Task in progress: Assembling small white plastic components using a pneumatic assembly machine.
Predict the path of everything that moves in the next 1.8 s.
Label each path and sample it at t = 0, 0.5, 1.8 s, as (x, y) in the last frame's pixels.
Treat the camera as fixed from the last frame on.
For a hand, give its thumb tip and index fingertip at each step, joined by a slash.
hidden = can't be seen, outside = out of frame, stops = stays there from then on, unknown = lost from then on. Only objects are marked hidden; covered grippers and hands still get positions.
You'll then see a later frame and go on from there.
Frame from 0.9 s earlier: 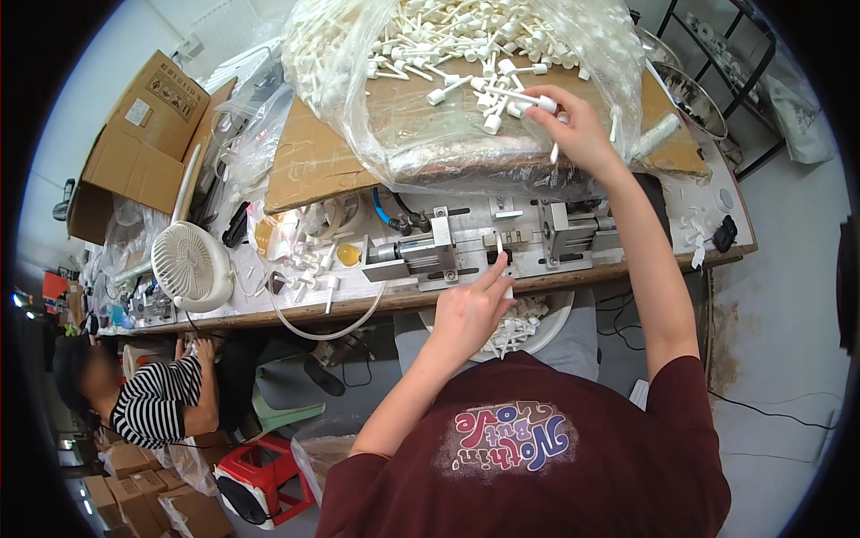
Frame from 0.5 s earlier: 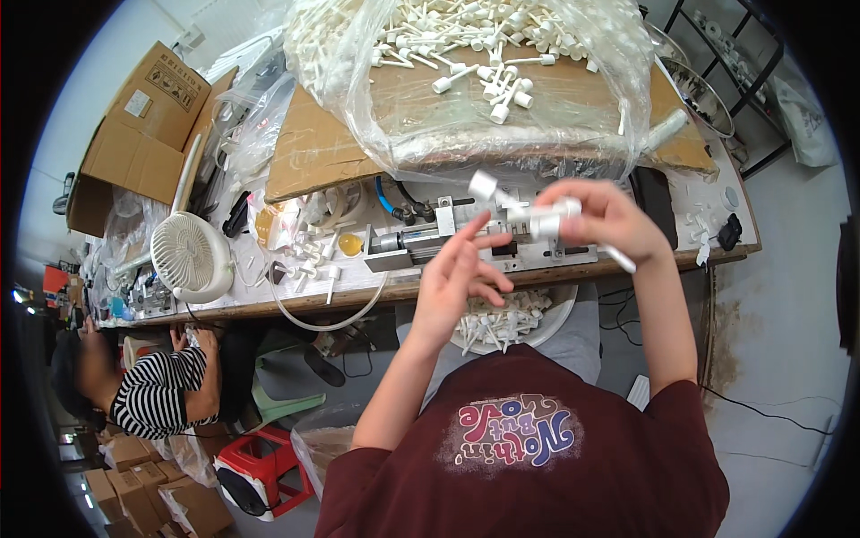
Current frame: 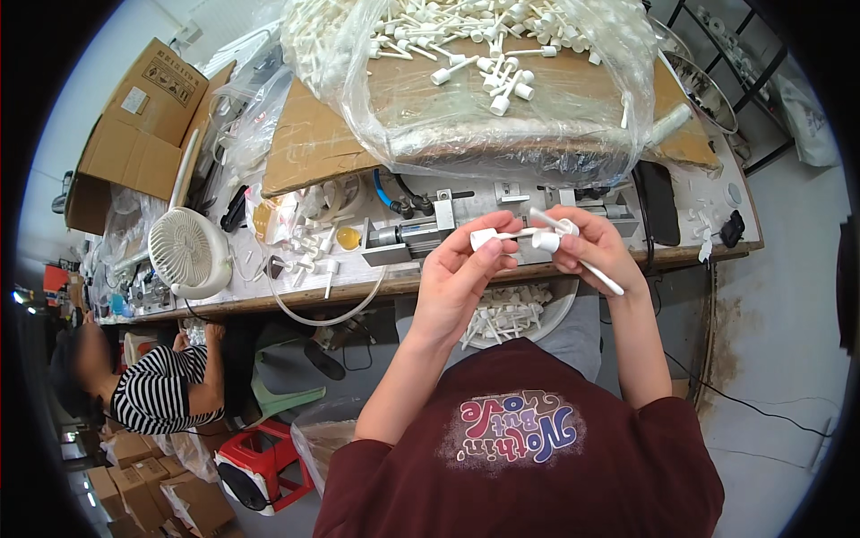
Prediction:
handful of white plastic pump nozzles: (563, 242) (582, 245) (534, 272)
left hand: (489, 241)/(502, 213) (514, 275)/(508, 256) (493, 259)/(518, 268)
right hand: (563, 239)/(537, 220) (583, 234)/(559, 216) (535, 285)/(522, 255)

